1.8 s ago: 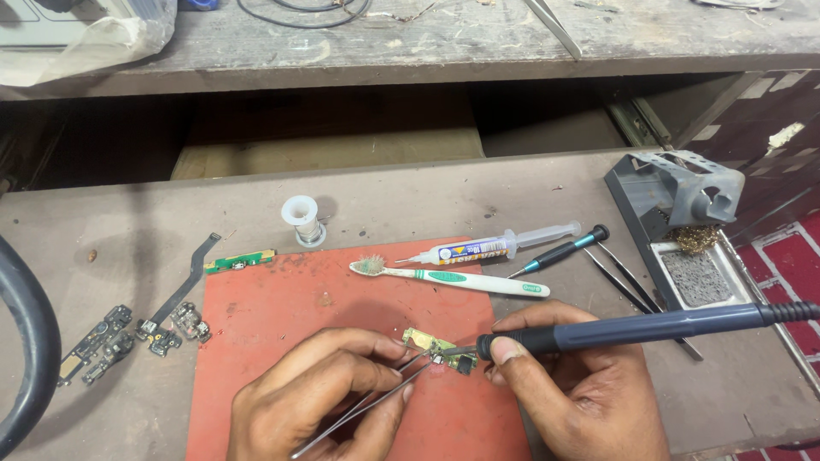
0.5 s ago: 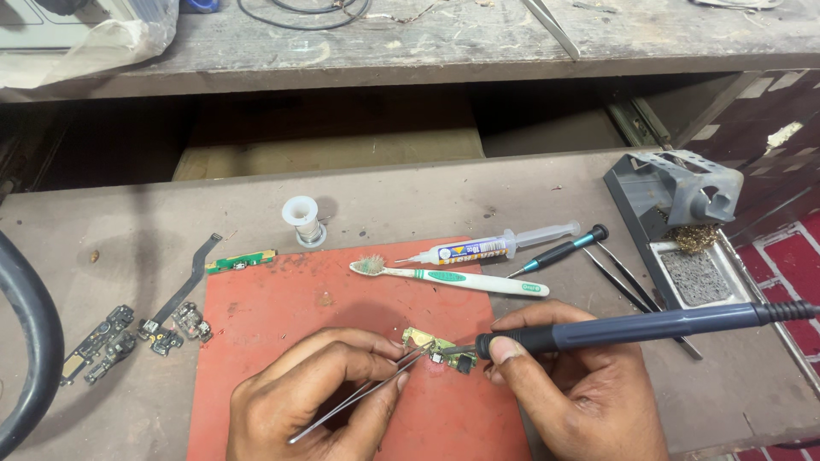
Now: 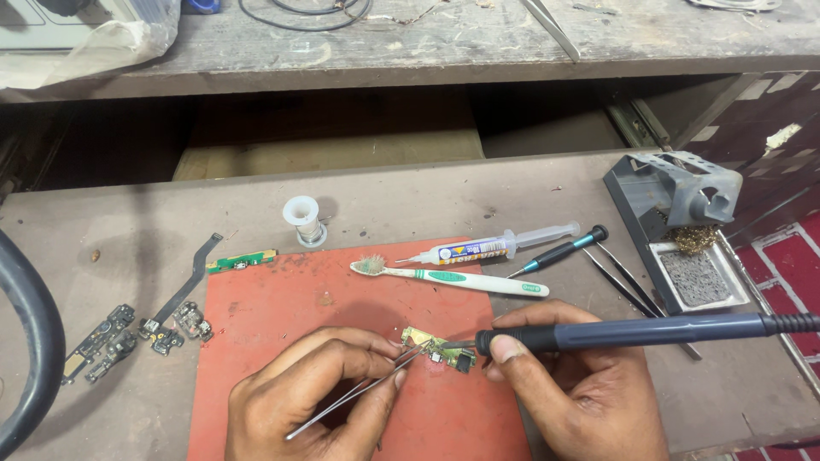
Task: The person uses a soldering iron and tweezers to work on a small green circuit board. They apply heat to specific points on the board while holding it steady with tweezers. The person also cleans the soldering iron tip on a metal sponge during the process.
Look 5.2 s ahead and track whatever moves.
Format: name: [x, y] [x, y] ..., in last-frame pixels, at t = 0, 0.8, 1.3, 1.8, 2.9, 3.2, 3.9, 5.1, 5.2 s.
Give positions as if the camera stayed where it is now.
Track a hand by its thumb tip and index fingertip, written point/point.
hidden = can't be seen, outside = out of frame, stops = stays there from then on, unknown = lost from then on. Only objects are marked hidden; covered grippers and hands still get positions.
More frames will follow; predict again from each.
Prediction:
metal tweezers with perforated handle: [356, 393] [355, 392] [355, 391] [356, 391] [354, 391] [354, 390] [354, 390] [337, 381] [339, 379]
left hand: [386, 380]/[383, 377] [386, 380]/[383, 375] [386, 378]/[383, 377] [384, 379]/[383, 378] [387, 377]/[384, 375] [387, 378]/[384, 377] [386, 377]/[383, 375] [376, 365]/[378, 358] [379, 366]/[377, 353]

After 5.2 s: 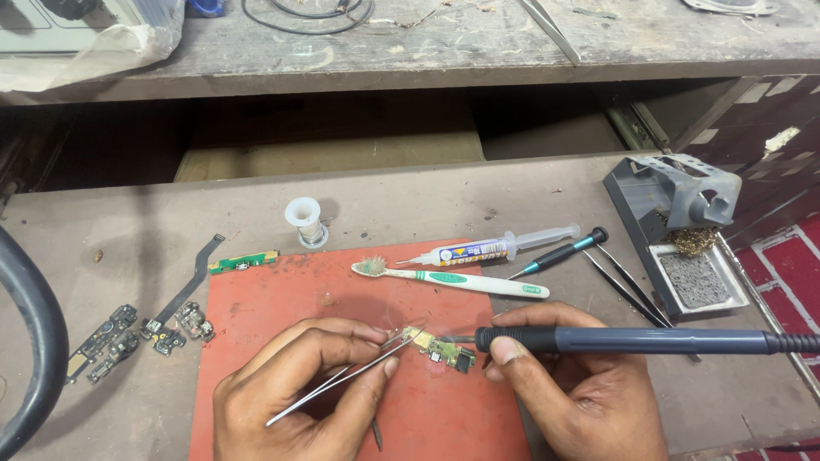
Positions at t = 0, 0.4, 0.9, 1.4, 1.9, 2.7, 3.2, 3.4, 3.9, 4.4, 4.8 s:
metal tweezers with perforated handle: [340, 379] [355, 371] [360, 366] [358, 367] [355, 367] [354, 370] [338, 382] [351, 371] [363, 367] stops
left hand: [379, 366]/[377, 354] [387, 361]/[381, 349] [387, 363]/[384, 341] [391, 362]/[391, 345] [389, 361]/[390, 343] [387, 360]/[385, 340] [370, 365]/[378, 341] [382, 370]/[378, 341] [388, 372]/[388, 341] stops
right hand: [502, 348]/[499, 330] [505, 349]/[504, 326] [507, 343]/[501, 318] stops

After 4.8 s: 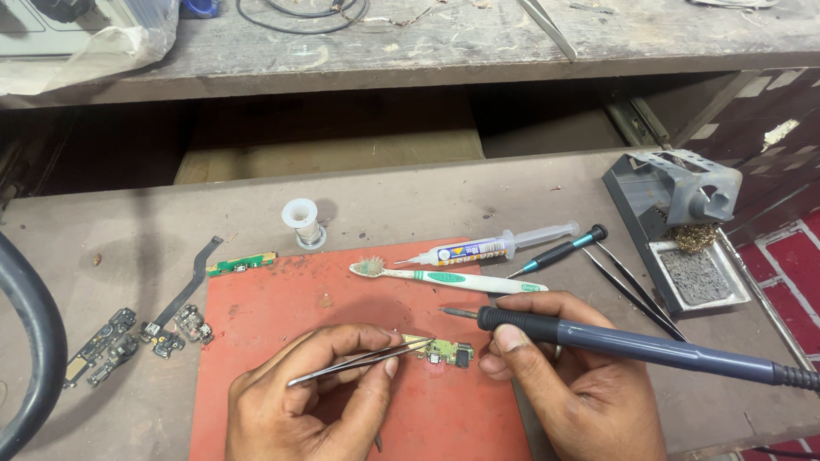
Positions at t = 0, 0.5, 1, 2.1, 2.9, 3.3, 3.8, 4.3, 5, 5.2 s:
right hand: [507, 335]/[501, 310] [504, 356]/[505, 337] [492, 358]/[495, 343] stops

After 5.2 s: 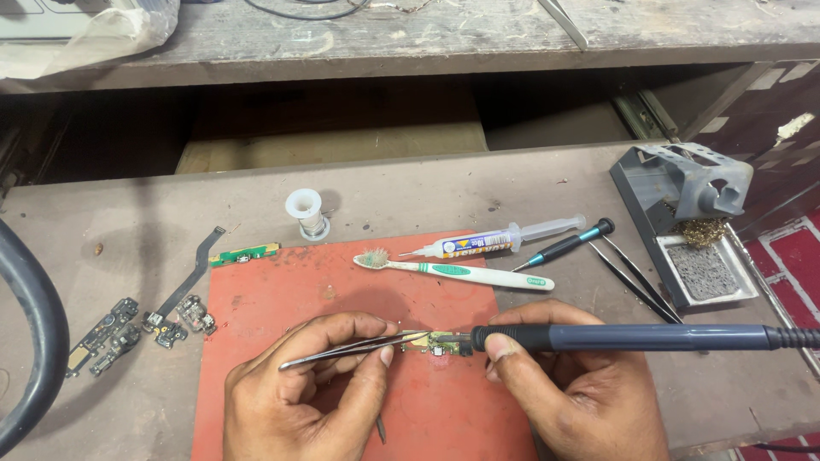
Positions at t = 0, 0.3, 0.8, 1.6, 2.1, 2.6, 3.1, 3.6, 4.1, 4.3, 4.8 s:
right hand: [497, 349]/[500, 332] [499, 351]/[498, 336] [496, 345]/[498, 331] [505, 342]/[501, 324] [505, 350]/[504, 327] [512, 334]/[508, 309] [516, 328]/[509, 320] [515, 331]/[508, 318] [513, 330]/[507, 319] [514, 332]/[507, 320] [505, 339]/[500, 327]

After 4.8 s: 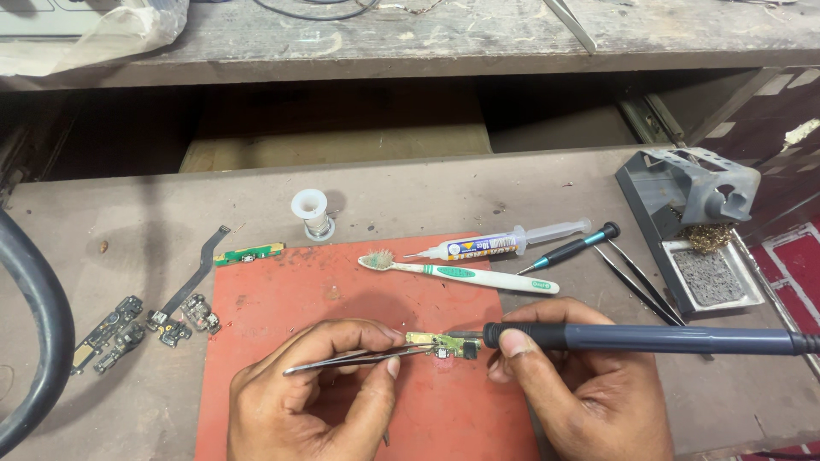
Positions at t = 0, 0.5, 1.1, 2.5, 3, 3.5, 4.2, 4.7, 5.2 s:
blue soldering iron: [634, 338] [633, 340] [631, 340] [632, 354] [634, 348] [634, 350] [631, 371] [631, 363] [630, 361]
right hand: [511, 342]/[506, 331] [508, 344]/[510, 331] [506, 344]/[508, 331] [506, 352]/[508, 336] [507, 349]/[509, 335] [508, 348]/[510, 332] [505, 361]/[506, 344] stops

